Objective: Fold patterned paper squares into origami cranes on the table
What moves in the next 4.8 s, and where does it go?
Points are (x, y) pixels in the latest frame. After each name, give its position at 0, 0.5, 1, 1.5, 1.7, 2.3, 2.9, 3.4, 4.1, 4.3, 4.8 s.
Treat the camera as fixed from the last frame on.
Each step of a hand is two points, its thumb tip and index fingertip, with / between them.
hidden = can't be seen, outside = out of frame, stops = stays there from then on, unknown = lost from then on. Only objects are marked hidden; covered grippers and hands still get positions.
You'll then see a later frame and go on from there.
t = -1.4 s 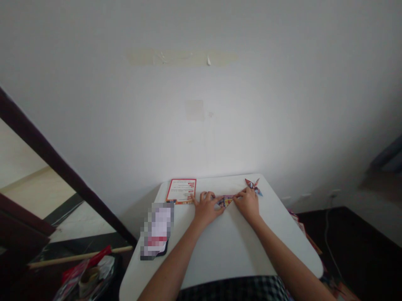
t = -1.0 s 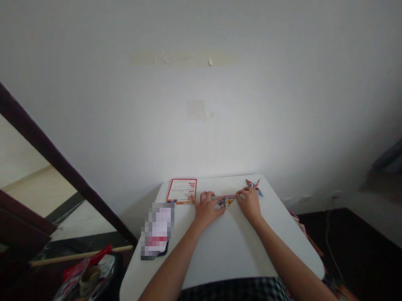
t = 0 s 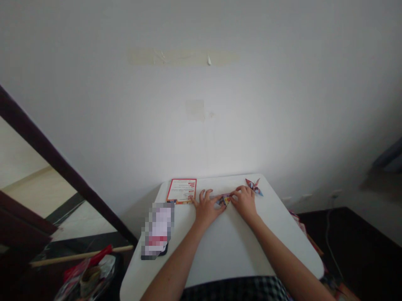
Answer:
right hand: (232, 197)/(231, 196) (229, 201)/(231, 196) (229, 203)/(231, 195) (226, 206)/(231, 195) (226, 206)/(231, 195) (228, 205)/(231, 196) (229, 205)/(231, 196) (231, 198)/(234, 193) (236, 190)/(235, 191) (236, 190)/(236, 191) (229, 200)/(226, 194)

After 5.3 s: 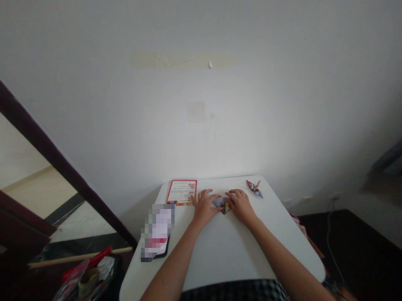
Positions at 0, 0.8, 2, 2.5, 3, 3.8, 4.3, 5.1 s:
patterned origami paper, partly folded: (222, 203) (224, 194) (223, 200) (224, 200) (225, 201) (224, 205) stops
right hand: (229, 200)/(225, 194) (226, 200)/(229, 202) (225, 200)/(224, 200) (226, 200)/(225, 199) (230, 199)/(227, 195) (233, 203)/(228, 202) stops

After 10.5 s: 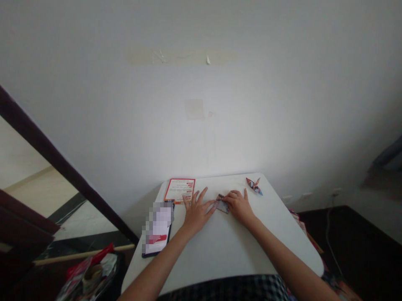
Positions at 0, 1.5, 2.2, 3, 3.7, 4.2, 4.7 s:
left hand: (215, 208)/(216, 201) (214, 217)/(216, 208) (219, 203)/(219, 196) (214, 218)/(216, 209) (217, 205)/(217, 196) stops

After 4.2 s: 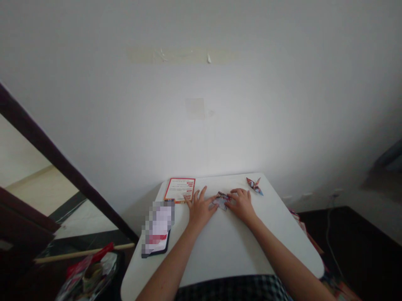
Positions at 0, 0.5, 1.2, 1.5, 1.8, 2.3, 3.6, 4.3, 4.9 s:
left hand: (218, 205)/(217, 196) (217, 205)/(217, 195) (220, 210)/(218, 198) (221, 211)/(219, 198) (220, 213)/(218, 198) (220, 212)/(218, 198) (222, 211)/(217, 199) stops

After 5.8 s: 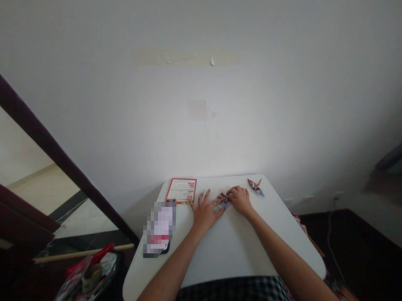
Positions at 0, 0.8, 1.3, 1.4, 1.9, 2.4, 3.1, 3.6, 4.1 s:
right hand: (229, 196)/(228, 194) (228, 198)/(227, 197) (227, 202)/(226, 198) (227, 202)/(226, 199) (226, 206)/(226, 199) (225, 211)/(226, 198) (226, 209)/(226, 199) (225, 209)/(227, 198) (226, 205)/(227, 197)

